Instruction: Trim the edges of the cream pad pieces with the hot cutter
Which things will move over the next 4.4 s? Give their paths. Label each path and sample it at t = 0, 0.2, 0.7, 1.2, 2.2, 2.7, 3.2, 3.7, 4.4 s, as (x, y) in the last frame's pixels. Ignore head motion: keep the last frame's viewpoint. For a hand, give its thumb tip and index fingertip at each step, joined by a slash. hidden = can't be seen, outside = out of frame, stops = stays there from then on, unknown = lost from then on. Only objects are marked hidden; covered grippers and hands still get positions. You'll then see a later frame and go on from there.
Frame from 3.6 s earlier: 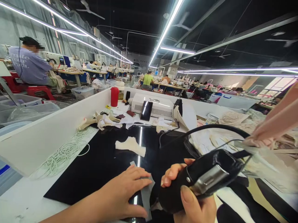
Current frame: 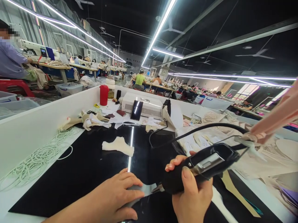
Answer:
black hot cutter: (199, 168) (199, 167) (199, 162) (209, 155) stops
thin translucent cream pad piece: (140, 193) (139, 192) (135, 191) (134, 187) (124, 160) (119, 145) (118, 144) stops
left hand: outside/(148, 201) outside/(148, 201) (129, 183)/(136, 175) (126, 183)/(128, 186) (128, 162)/(123, 163) (122, 142)/(121, 137) (117, 141)/(119, 137) (145, 179)/(148, 182) (175, 217)/(178, 206)
right hand: (181, 163)/(190, 156) (183, 161)/(192, 156) (180, 160)/(188, 154) (191, 164)/(205, 155) (134, 161)/(136, 166) (126, 144)/(125, 148) (122, 160)/(119, 157) (195, 206)/(190, 207) (193, 200)/(190, 208)

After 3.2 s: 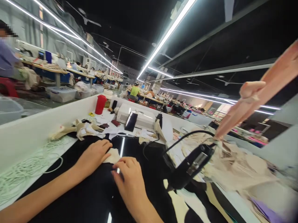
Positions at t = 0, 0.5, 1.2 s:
left hand: (111, 152)/(113, 148) (138, 195)/(140, 198) outside
right hand: (115, 173)/(113, 170) outside (183, 217)/outside

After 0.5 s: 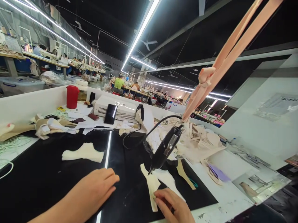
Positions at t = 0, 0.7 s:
left hand: (114, 184)/(118, 186) (143, 214)/(145, 202)

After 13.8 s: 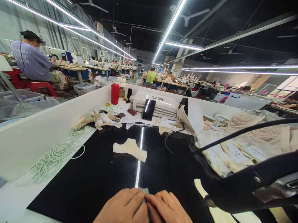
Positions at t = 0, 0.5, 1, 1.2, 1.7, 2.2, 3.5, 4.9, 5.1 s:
black hot cutter: (258, 185) (258, 185) (259, 175) (259, 172) (205, 171) (203, 169) (187, 165) (262, 211) (257, 211)
thin translucent cream pad piece: (145, 195) (150, 208) (155, 213) (154, 213) (153, 212) (153, 211) (151, 212) outside outside
left hand: (145, 208)/(145, 206) (151, 221)/(143, 205) (147, 214)/(147, 213) (146, 212)/(147, 211) (144, 212)/(147, 212) (144, 209)/(147, 211) (145, 217)/(149, 208) outside/(164, 217) outside/(164, 221)

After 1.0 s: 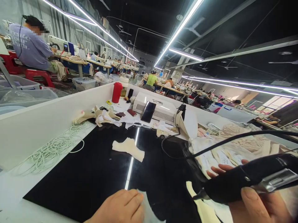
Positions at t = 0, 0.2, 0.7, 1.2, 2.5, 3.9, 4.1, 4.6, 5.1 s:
black hot cutter: (244, 178) (244, 176) (200, 172) (198, 170) (185, 165) (245, 208) (240, 208) (239, 210) (240, 213)
thin translucent cream pad piece: (148, 210) (148, 209) (147, 208) (147, 208) (145, 208) (156, 220) (157, 222) outside (153, 220)
left hand: (141, 210)/(140, 210) (141, 209)/(141, 208) (139, 208)/(140, 209) (139, 206)/(140, 208) (139, 212)/(142, 205) outside/(156, 215) (156, 220)/(155, 218) (153, 215)/(155, 220) (153, 216)/(156, 222)

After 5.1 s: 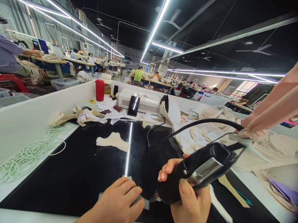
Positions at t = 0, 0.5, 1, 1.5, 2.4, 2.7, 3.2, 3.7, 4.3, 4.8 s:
black hot cutter: (196, 173) (195, 174) (196, 179) (188, 170) (144, 165) (142, 165) (140, 165) (140, 165) (151, 163) (166, 153)
thin translucent cream pad piece: (140, 199) (139, 200) (139, 200) (126, 191) (112, 201) (107, 201) (108, 205) (106, 207) (112, 200) (126, 193)
left hand: (139, 196)/(143, 201) (139, 197)/(143, 202) (140, 199)/(143, 203) (108, 202)/(117, 190) (102, 200)/(102, 205) (97, 203)/(100, 208) (95, 215)/(100, 212) (93, 213)/(100, 211) (97, 207)/(104, 203) (118, 205)/(131, 182)
right hand: (184, 176)/(185, 160) (181, 175)/(183, 160) (183, 181)/(183, 165) (168, 172)/(170, 159) (125, 169)/(135, 153) (124, 171)/(135, 153) (122, 170)/(133, 153) (122, 169)/(131, 154) (133, 167)/(143, 150) (147, 153)/(158, 144)

